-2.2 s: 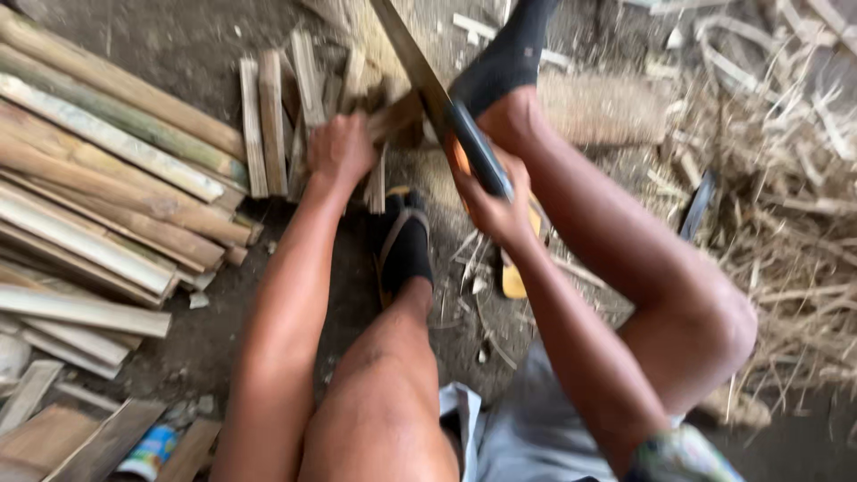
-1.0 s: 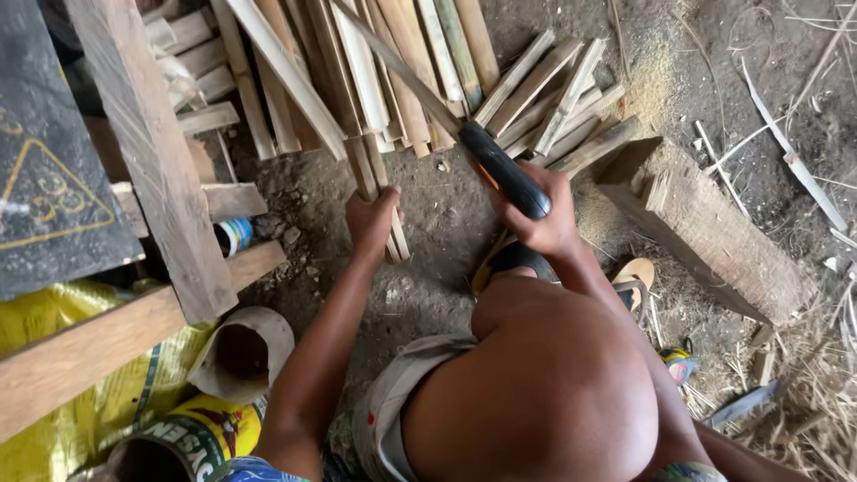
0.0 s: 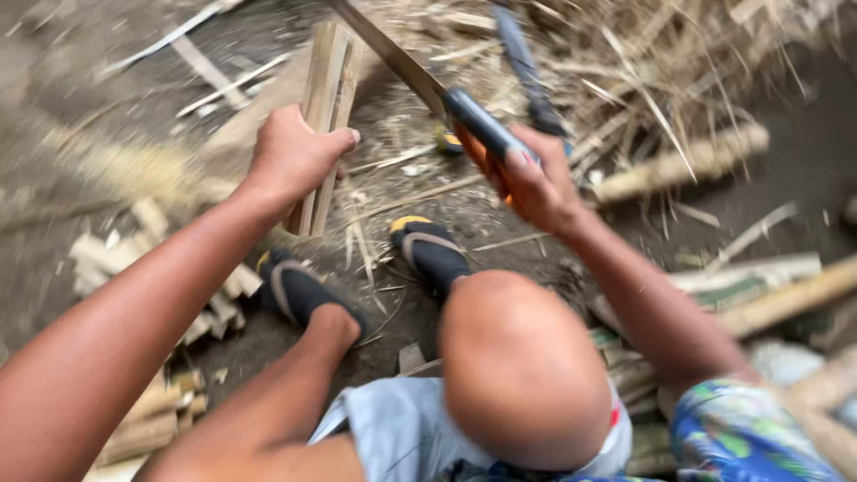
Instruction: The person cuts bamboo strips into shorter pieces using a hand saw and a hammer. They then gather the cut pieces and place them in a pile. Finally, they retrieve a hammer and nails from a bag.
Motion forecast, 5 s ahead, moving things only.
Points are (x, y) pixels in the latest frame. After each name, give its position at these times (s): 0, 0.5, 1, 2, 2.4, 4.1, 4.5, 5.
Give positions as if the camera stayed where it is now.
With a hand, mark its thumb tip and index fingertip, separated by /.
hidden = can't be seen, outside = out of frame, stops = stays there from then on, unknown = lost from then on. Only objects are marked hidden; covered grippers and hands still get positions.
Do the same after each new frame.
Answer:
hand saw with orange and black handle: (422, 83) (680, 242) (647, 227) stops
machete with black and blue handle: (522, 64) (522, 64) (528, 85) (625, 207) stops
yellow and black tape measure: (449, 139) (449, 139) (449, 139) (449, 139) (443, 136) (478, 163) (461, 180) (498, 232)
thick wooden block: (274, 114) (274, 114) (274, 114) (274, 114) (274, 114) hidden (612, 53) (612, 53)
bunch of short bamboo pieces: (325, 127) (613, 189) (469, 167) (403, 161) (267, 203) (394, 43) (248, 79) (221, 145)
left hand: (351, 136)/(331, 132) (625, 210)/(612, 194) (490, 173)/(477, 169) (429, 161)/(417, 161) (297, 206)/(282, 203) (411, 32)/(401, 36) (272, 72)/(266, 78) (245, 134)/(236, 137)
right hand: (509, 157)/(490, 165) (586, 245)/(610, 255) (544, 145)/(564, 115) (515, 228)/(510, 227) (444, 163)/(454, 115) unknown

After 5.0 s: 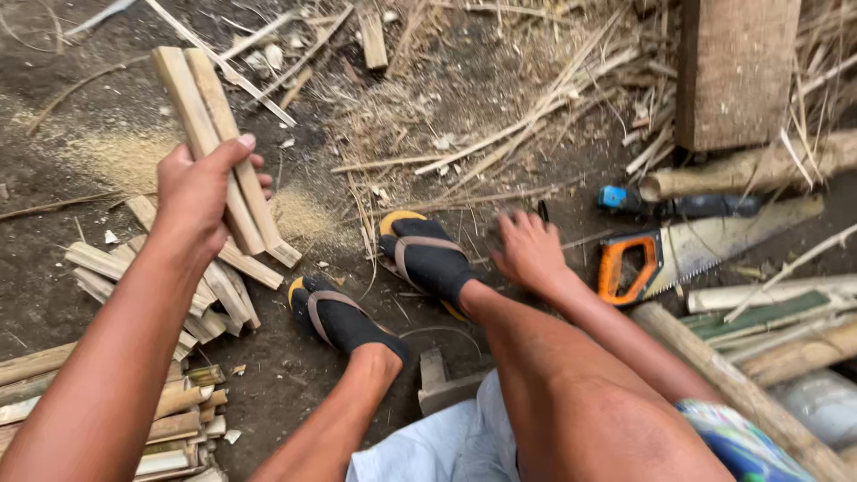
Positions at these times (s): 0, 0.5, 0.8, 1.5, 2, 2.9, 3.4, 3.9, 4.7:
machete with black and blue handle: (699, 206) (705, 201) (672, 202) (357, 146) outside (593, 3) (536, 191) (550, 30) (359, 67)
yellow and black tape measure: (547, 246) (573, 286) stops
bunch of short bamboo pieces: (224, 154) (539, 176) (560, 193) (221, 193) (297, 162) (224, 181) (228, 162) (275, 150) (295, 149)
left hand: (252, 141)/(242, 139) (557, 173)/(542, 172) (584, 194)/(566, 186) (227, 167)/(237, 169) (303, 143)/(309, 148) (223, 154)/(235, 158) (234, 138)/(241, 147) (277, 130)/(284, 135) (303, 132)/(305, 135)
right hand: (495, 252)/(506, 220) (641, 192)/(650, 200) (652, 184)/(650, 192) (451, 196)/(438, 163) (537, 66)/(561, 25) (575, 65)/(600, 64) (586, 199)/(600, 179) (572, 100)/(590, 99) (425, 131)/(446, 118)

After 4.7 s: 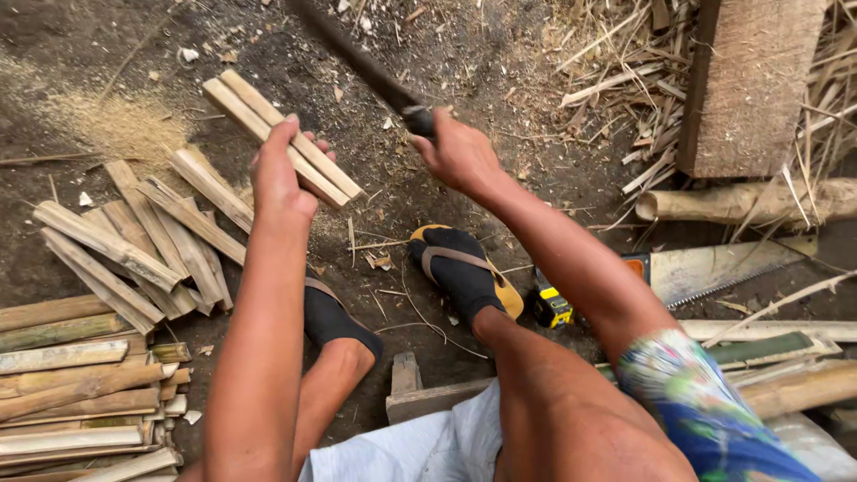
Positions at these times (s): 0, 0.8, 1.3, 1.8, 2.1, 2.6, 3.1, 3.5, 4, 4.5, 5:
machete with black and blue handle: (362, 64) (471, 77) (712, 246) (657, 237) stops
bunch of short bamboo pieces: (283, 139) (375, 133) (601, 226) (277, 181) (80, 272) (144, 269) (169, 232) (264, 131) (275, 145) (251, 142) (241, 144)
left hand: (292, 123)/(295, 127) (391, 122)/(388, 127) (621, 230)/(608, 226) (309, 184)/(293, 180) (107, 253)/(104, 252) (154, 256)/(167, 248) (161, 241)/(196, 223) (238, 252)/(203, 243) (243, 271)/(198, 263) (258, 222)/(222, 198) (179, 257)/(139, 266)
right hand: (419, 137)/(443, 126) (463, 162)/(484, 156) (648, 238)/(649, 242) (408, 226)/(416, 228) (257, 249)/(265, 226) (201, 238)/(187, 179) (192, 232)/(194, 197) (280, 172)/(276, 117) (258, 235)/(262, 209) (257, 183)/(269, 130) (197, 248)/(191, 220)

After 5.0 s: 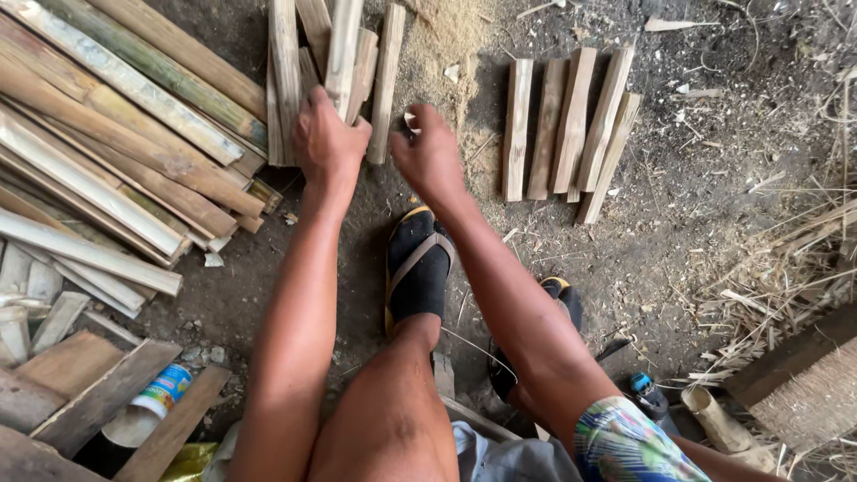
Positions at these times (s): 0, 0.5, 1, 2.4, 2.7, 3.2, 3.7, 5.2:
bunch of short bamboo pieces: (569, 123) (569, 123) (569, 123) (553, 128) (560, 136) (537, 132) (343, 153) (219, 291)
short pale bamboo strip: (285, 80) (285, 80) (285, 80) (285, 80) (285, 80) (285, 80) (285, 80) (293, 49)
left hand: (363, 121)/(323, 93) (377, 108)/(361, 102) (424, 141)/(415, 114) (504, 142)/(460, 104) (534, 141)/(491, 115) (537, 139)/(503, 111) (359, 211)/(281, 149) (283, 124)/(250, 105)
right hand: (399, 136)/(416, 108) (420, 151)/(428, 127) (544, 155)/(577, 129) (605, 152)/(634, 149) (585, 148)/(611, 140) (551, 148)/(546, 142) (383, 209)/(367, 180) (324, 120)/(344, 97)

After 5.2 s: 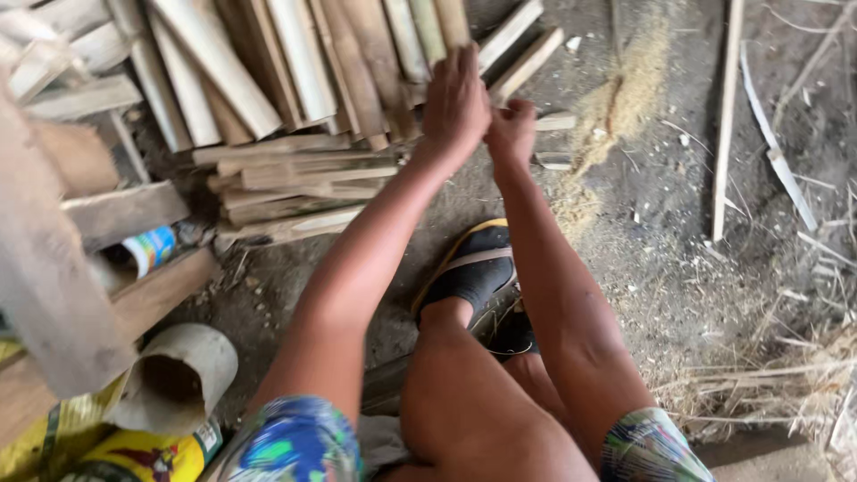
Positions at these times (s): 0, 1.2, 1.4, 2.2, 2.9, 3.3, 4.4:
left hand: (476, 86)/(466, 54) (291, 185)/(213, 177) (260, 105)/(192, 80) (314, 127)/(311, 124) (248, 82)/(191, 52) (326, 27)/outside (322, 56)/(286, 35)
right hand: (488, 104)/(510, 98) (342, 212)/(311, 187) (341, 214)/(327, 163) (375, 159)/(370, 140) (392, 128)/(400, 98) (352, 110)/(351, 74) (388, 112)/(395, 86)

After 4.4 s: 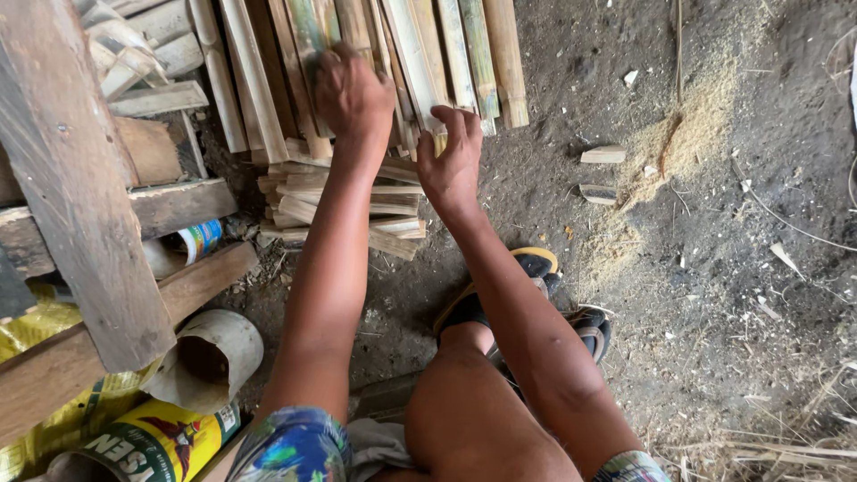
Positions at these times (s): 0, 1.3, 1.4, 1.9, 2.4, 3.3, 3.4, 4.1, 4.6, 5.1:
long split bamboo strip: hidden (515, 107) (465, 92) outside outside outside outside (368, 14) (366, 21) (365, 21)
left hand: (375, 74)/(344, 52) (445, 128)/(432, 110) (445, 120)/(434, 100) outside outside outside outside outside outside outside
right hand: (430, 134)/(440, 109) (623, 175)/(613, 162) (521, 140)/(509, 132) (353, 32)/(357, 39) (329, 31)/(334, 24) (363, 35)/(363, 31) (374, 45)/(375, 41) (383, 79)/(396, 71) stops

